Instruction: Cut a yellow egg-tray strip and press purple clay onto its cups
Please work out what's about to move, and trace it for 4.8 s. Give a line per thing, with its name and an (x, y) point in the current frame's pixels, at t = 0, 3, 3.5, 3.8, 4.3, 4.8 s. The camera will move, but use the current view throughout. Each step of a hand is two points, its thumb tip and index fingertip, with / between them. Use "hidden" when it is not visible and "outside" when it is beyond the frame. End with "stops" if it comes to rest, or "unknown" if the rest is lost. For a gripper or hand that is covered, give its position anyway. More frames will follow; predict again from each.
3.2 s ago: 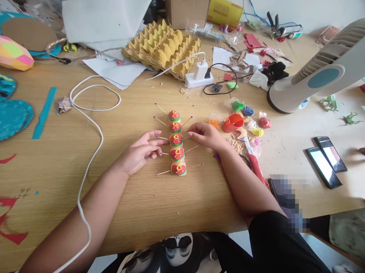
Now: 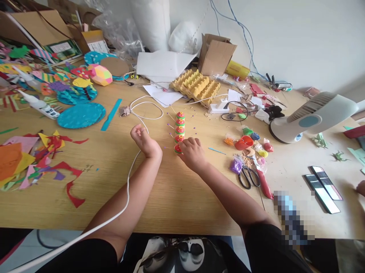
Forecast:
egg-tray caterpillar decorated with red and green clay: (180, 132) (169, 123) stops
yellow egg-tray strip: (182, 79) (182, 79) (189, 76) (189, 73) (189, 69) (185, 78)
left hand: (142, 129)/(138, 123) (191, 91)/(189, 84) (195, 85)/(193, 86) unknown
right hand: (178, 154)/(179, 147) (184, 173)/(189, 177) (186, 172)/(190, 175) (185, 171)/(190, 175) (185, 171)/(189, 175) (187, 169)/(188, 173)

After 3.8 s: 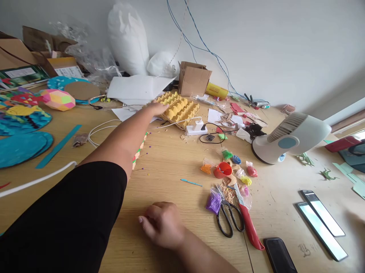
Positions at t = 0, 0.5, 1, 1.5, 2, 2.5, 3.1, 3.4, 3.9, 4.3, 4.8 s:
yellow egg-tray strip: (164, 95) (163, 91) (148, 102) (171, 164) (185, 179) (182, 179) (188, 184) (190, 187) (187, 181) stops
right hand: (139, 221)/(147, 225) (140, 221)/(146, 224) (142, 217)/(145, 222) (209, 179)/(202, 172) (210, 190)/(210, 183) (206, 187)/(206, 184) (211, 192)/(212, 187) (220, 192)/(214, 179) (215, 183)/(211, 182) (209, 182)/(210, 184) (226, 189)/(214, 186)

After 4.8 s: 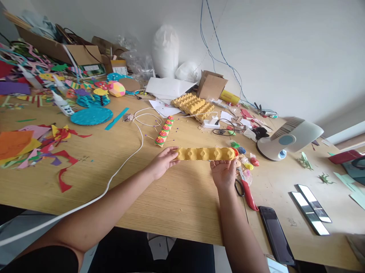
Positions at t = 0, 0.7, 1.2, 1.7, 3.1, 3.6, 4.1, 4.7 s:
yellow egg-tray strip: (206, 154) (198, 156) (206, 154) (205, 151) hidden hidden hidden hidden
yellow egg-tray strip: hidden hidden hidden hidden hidden (203, 105) (201, 100) (202, 141)
left hand: (178, 153)/(178, 148) (178, 151)/(178, 144) (179, 154)/(179, 148) (184, 164)/(182, 156) (187, 177)/(190, 172) (188, 177)/(190, 171) (187, 176)/(190, 171) (184, 161)/(188, 156)
right hand: (235, 157)/(226, 156) (212, 171)/(210, 166) (228, 161)/(225, 156) (209, 161)/(214, 152) (196, 105)/(195, 100) (194, 108)/(191, 104) (199, 118)/(204, 108) (195, 174)/(186, 169)

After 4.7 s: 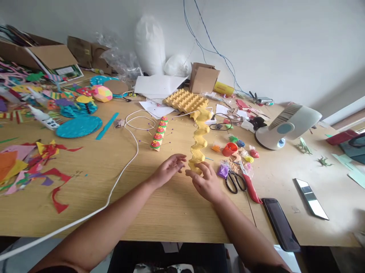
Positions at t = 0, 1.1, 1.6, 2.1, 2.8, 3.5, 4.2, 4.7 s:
yellow egg-tray strip: (199, 140) (186, 157) (187, 165) (187, 163) (194, 162) (179, 171) (190, 169) (181, 167)
left hand: (183, 164)/(186, 157) (183, 169)/(186, 166) (183, 164)/(187, 165) (186, 169)/(187, 164) (182, 165)/(185, 157) (182, 165)/(186, 161) (185, 175)/(190, 163) (181, 160)/(185, 163)
right hand: (195, 175)/(185, 172) (193, 177)/(189, 168) (195, 172)/(192, 172) (197, 173)/(197, 161) (201, 173)/(194, 166) (191, 188)/(184, 174) (191, 185)/(186, 181) (204, 165)/(200, 162)

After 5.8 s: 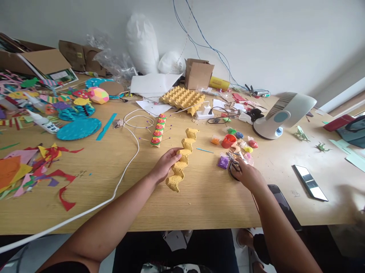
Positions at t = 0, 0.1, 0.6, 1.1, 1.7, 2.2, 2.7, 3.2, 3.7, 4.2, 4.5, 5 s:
yellow egg-tray strip: (182, 159) (183, 159) (183, 159) (184, 160) (188, 164) (188, 164) (188, 164) (184, 157) (183, 157) (187, 165) stops
black-handled scissors: (235, 165) (241, 165) (219, 157) (207, 156) (204, 157) (203, 157) (205, 158) (204, 158) (197, 161) stops
left hand: (182, 154)/(184, 150) (182, 154)/(183, 150) (182, 155)/(184, 150) (183, 155)/(185, 149) (187, 161)/(192, 157) (187, 162)/(191, 154) (188, 163)/(187, 154) (184, 158)/(183, 148) (182, 156)/(182, 148) (188, 164)/(187, 155) stops
right hand: (235, 169)/(236, 160) (243, 171)/(243, 160) (217, 150)/(213, 150) (202, 156)/(201, 151) (197, 160)/(198, 151) (195, 162)/(196, 153) (195, 163)/(198, 155) (200, 159)/(199, 151) (192, 166)/(194, 155) (192, 166)/(196, 158) stops

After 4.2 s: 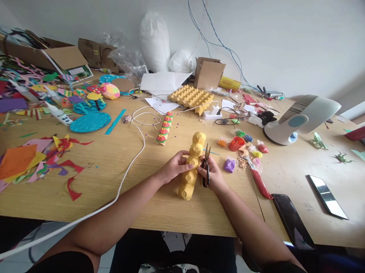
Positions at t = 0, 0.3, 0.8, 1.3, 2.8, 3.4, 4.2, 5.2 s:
yellow egg-tray strip: (192, 166) (192, 166) (192, 166) (192, 167) (192, 167) (190, 168) (188, 163) (187, 161)
black-handled scissors: (206, 165) (206, 165) (206, 165) (206, 165) (207, 164) (209, 165) (203, 168) (200, 169)
left hand: (193, 165)/(192, 156) (194, 166)/(192, 156) (195, 167)/(192, 157) (194, 168)/(193, 157) (195, 166)/(195, 153) (192, 163)/(193, 152) (188, 159)/(189, 149) (183, 156)/(186, 145)
right hand: (197, 168)/(201, 160) (197, 167)/(201, 160) (197, 167)/(200, 160) (197, 169)/(200, 161) (197, 166)/(200, 159) (203, 164)/(203, 158) (198, 167)/(199, 161) (195, 171)/(195, 165)

